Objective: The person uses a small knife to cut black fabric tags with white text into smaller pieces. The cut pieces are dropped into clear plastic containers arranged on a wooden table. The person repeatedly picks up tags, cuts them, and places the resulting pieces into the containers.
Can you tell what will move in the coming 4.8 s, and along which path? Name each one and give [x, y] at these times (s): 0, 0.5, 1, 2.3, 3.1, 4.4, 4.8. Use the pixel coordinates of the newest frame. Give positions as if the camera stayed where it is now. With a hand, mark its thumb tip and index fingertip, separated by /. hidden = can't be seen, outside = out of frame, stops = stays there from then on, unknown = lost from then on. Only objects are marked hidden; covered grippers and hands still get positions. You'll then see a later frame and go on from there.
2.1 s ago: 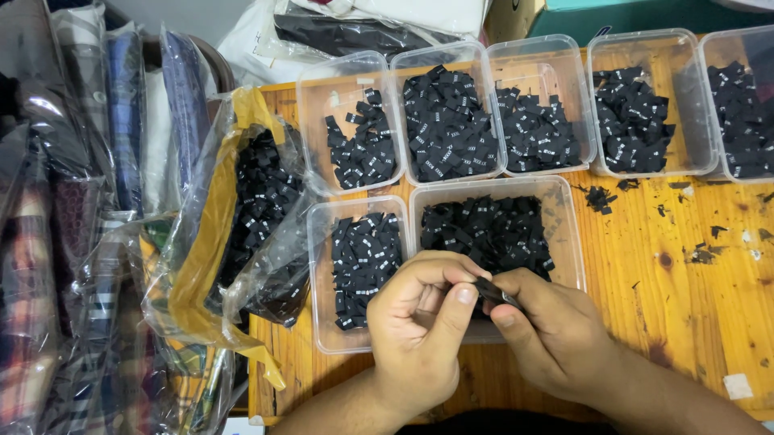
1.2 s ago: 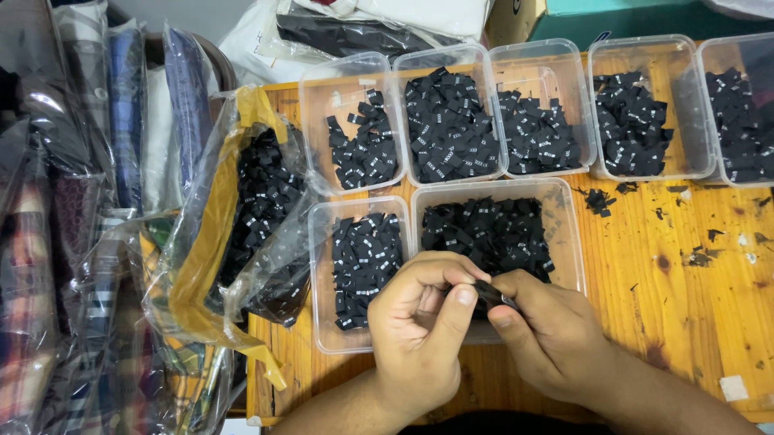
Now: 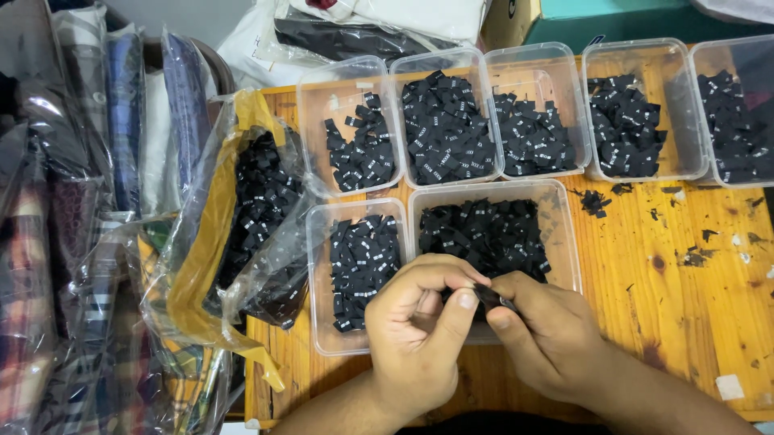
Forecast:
black fabric tag: [475, 289] [473, 282] [475, 286] [460, 284] [457, 285] stops
left hand: [465, 290]/[470, 291] [458, 281]/[463, 279] [464, 286]/[470, 287] [452, 288]/[464, 282] [449, 287]/[460, 285] [445, 288]/[455, 282] [445, 288]/[454, 282]
right hand: [497, 318]/[481, 300] [513, 306]/[498, 306] [501, 314]/[488, 301] [490, 316]/[482, 293] stops

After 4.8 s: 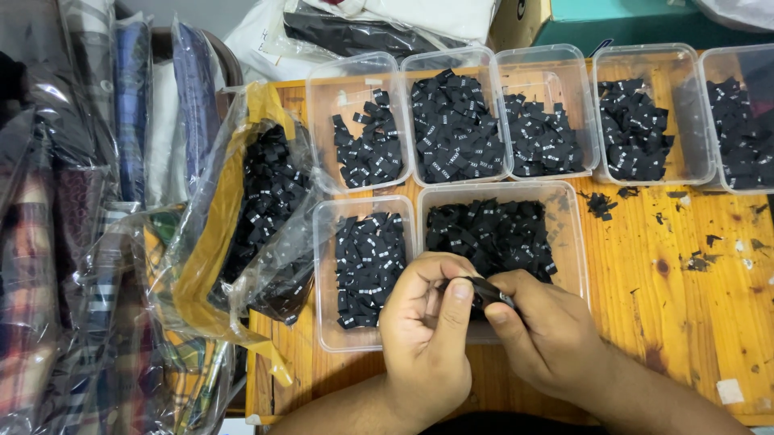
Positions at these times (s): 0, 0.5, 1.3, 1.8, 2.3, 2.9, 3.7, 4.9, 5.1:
small black thread snips: [498, 295] [498, 294] [550, 275] [567, 249] [566, 219] [417, 131] [553, 207] [513, 268] [527, 262]
black fabric tag: [467, 280] [468, 281] [504, 276] hidden hidden hidden hidden hidden hidden
left hand: [459, 285]/[467, 280] [460, 284]/[468, 281] [501, 282]/[501, 273] [420, 257]/[437, 305] [362, 292]/[367, 267] [525, 395]/[494, 403] [360, 335]/[364, 311] [386, 321]/[379, 298] [416, 292]/[401, 278]
right hand: [496, 313]/[487, 295] [497, 311]/[490, 295] [511, 281]/[514, 284] [529, 265]/[527, 265] [528, 237]/[533, 246] [403, 146]/[413, 172] [525, 226]/[513, 216] [500, 278]/[515, 274] [507, 271]/[522, 276]

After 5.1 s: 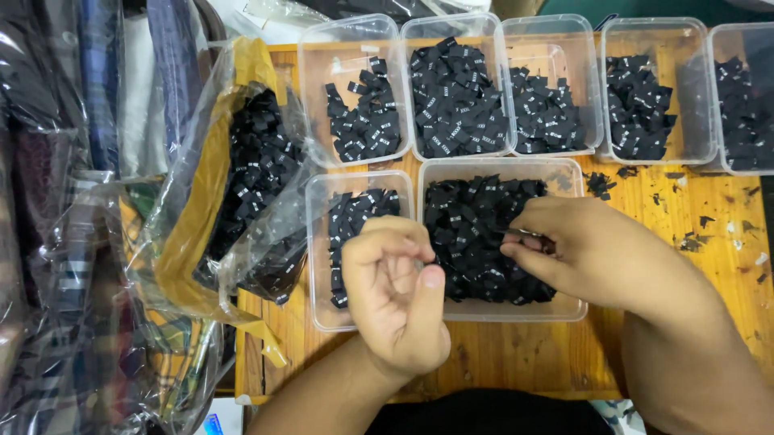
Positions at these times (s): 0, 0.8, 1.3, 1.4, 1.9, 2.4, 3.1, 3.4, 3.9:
small black thread snips: [532, 239] [552, 211] [566, 199] [561, 202] [577, 217] [550, 220] [541, 237] [517, 254] [517, 263]
black fabric tag: hidden [496, 234] [494, 245] [492, 240] [506, 244] [493, 237] [475, 235] [482, 243] [485, 248]
left hand: [427, 267]/[411, 253] [498, 265]/[500, 215] [495, 251]/[482, 216] [491, 251]/[480, 220] [505, 259]/[492, 227] [483, 245]/[485, 233] [465, 241]/[467, 232] [475, 250]/[477, 242] [477, 255]/[480, 247]
right hand: [512, 249]/[526, 254] [520, 234]/[527, 247] [530, 216]/[535, 228] [528, 217]/[544, 234] [527, 240]/[534, 250] [512, 238]/[504, 228] [544, 254]/[541, 228] [515, 273]/[514, 242] [505, 278]/[509, 250]

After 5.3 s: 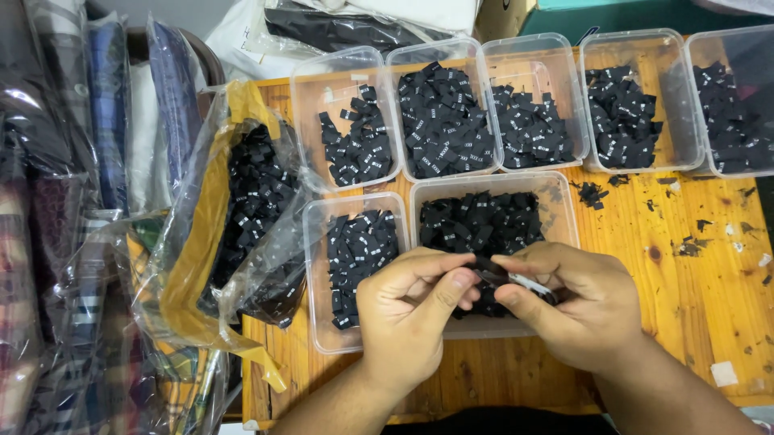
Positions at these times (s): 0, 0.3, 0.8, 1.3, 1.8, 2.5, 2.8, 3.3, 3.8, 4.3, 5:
small black thread snips: [510, 277] [529, 244] [545, 242] [541, 264] [537, 278] [517, 275] [512, 271] [494, 272] [498, 279] stops
black fabric tag: [474, 265] [486, 278] [493, 260] [501, 240] [501, 282] [469, 268] [469, 268] [462, 264] stops
left hand: [464, 273]/[471, 262] [470, 275]/[482, 273] [452, 293]/[482, 242] [481, 309]/[499, 245] [495, 285]/[499, 277] [461, 276]/[447, 271] [462, 276]/[457, 269] [457, 269]/[457, 263] [455, 274]/[455, 264] stops
right hand: [503, 294]/[503, 263] [533, 257]/[532, 237] [557, 266]/[535, 237] [513, 274]/[519, 278] [507, 289]/[510, 282] [502, 298]/[500, 259] [513, 289]/[506, 256] [503, 291]/[495, 264] [495, 295]/[495, 269] stops

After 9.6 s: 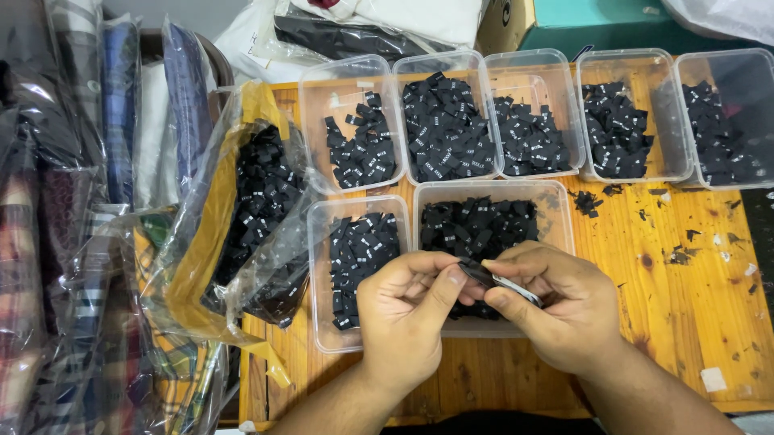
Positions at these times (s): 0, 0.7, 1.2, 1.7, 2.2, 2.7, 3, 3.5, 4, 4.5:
small black thread snips: [496, 279] [497, 279] [498, 282] [498, 282] [499, 274] [496, 278] [496, 278] [498, 280] [501, 274] [532, 240]
black fabric tag: [464, 265] [465, 265] [468, 268] [467, 267] [468, 263] [467, 265] [467, 266] [469, 266] [470, 264] [448, 249]
left hand: [457, 272]/[459, 267] [459, 274]/[461, 268] [464, 277]/[465, 275] [465, 276]/[466, 276] [463, 273]/[467, 274] [463, 274]/[464, 272] [463, 274]/[465, 272] [464, 275]/[466, 272] [464, 272]/[468, 272] [451, 261]/[448, 241]
right hand: [490, 295]/[493, 269] [493, 295]/[496, 272] [491, 298]/[493, 274] [490, 298]/[493, 274] [500, 290]/[498, 265] [493, 293]/[492, 269] [492, 293]/[491, 269] [492, 294]/[493, 271] [503, 289]/[500, 266] [543, 251]/[534, 227]

